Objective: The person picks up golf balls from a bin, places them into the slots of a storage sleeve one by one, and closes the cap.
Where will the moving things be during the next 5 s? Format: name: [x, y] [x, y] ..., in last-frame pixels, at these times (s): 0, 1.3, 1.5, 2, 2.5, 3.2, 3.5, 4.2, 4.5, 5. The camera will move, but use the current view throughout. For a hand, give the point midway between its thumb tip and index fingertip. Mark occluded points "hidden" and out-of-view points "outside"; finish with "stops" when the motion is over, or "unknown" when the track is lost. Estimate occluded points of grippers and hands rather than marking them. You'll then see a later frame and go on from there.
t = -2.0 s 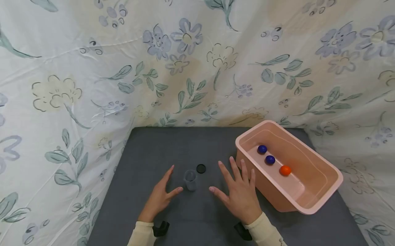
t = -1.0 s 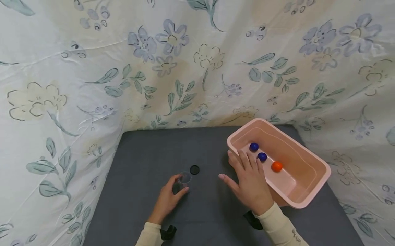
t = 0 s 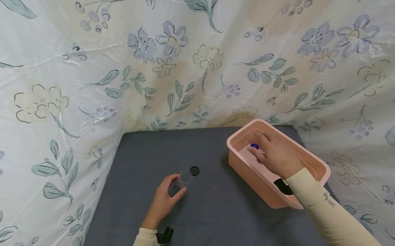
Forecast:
blue golf ball: [254, 147] [254, 147] [254, 147] [253, 147] [252, 147] [250, 147] [250, 145] [252, 140] [249, 137] [236, 140]
right hand: [253, 145] [252, 148] [252, 148] [254, 150] [255, 150] [255, 148] [254, 146] [255, 142] [252, 141] [238, 142]

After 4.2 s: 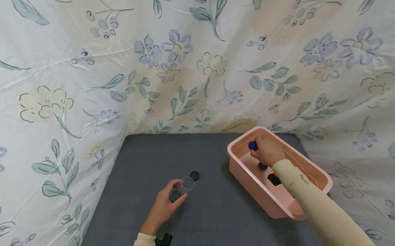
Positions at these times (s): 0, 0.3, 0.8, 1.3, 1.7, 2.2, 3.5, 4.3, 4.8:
blue golf ball: [253, 146] [250, 142] [237, 145] [222, 151] [211, 158] [200, 169] [190, 183] [177, 197] [178, 197]
right hand: [256, 148] [254, 147] [239, 147] [224, 153] [212, 160] [201, 171] [190, 185] [194, 180] [210, 166]

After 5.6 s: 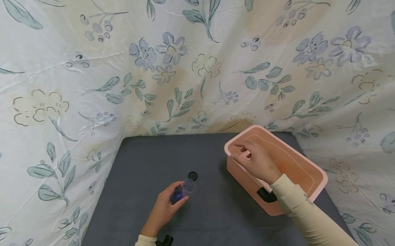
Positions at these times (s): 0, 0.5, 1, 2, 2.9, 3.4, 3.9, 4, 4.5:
blue golf ball: [259, 165] [259, 165] [259, 165] [259, 163] [254, 158] [251, 154] [249, 152] [248, 152] [244, 150]
right hand: [235, 151] [248, 144] [252, 150] [261, 165] [255, 161] [250, 156] [249, 154] [249, 154] [243, 153]

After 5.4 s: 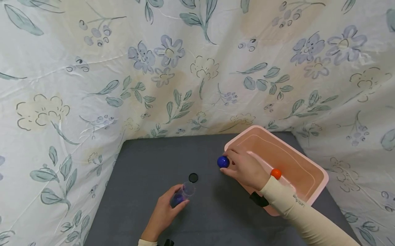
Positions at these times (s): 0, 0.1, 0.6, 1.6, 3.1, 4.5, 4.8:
blue golf ball: [223, 162] [220, 163] [208, 172] [192, 187] [184, 196] stops
right hand: [223, 164] [219, 166] [209, 174] [192, 190] [213, 167] [256, 148] [257, 150]

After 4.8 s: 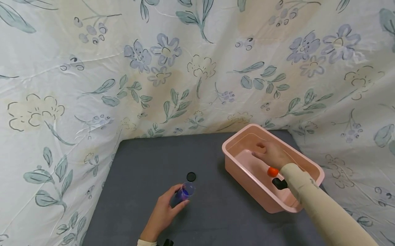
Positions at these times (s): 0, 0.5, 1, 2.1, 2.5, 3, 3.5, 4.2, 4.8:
orange golf ball: [273, 172] [273, 172] hidden hidden [262, 165] [258, 159] [253, 153] [240, 151] [228, 158]
right hand: [254, 149] [258, 155] [266, 165] [270, 170] [267, 166] [262, 162] [255, 156] [242, 155] [228, 161]

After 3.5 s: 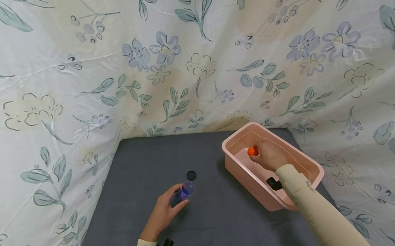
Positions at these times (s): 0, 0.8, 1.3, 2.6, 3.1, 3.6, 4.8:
clear plastic golf ball sleeve: [183, 192] [183, 193] [183, 193] [181, 195] [178, 198] stops
orange golf ball: [253, 152] [241, 150] [228, 156] [192, 184] [185, 191] [184, 192] [181, 195]
right hand: [255, 155] [242, 154] [228, 160] [192, 187] [186, 192] [186, 189] [198, 181]

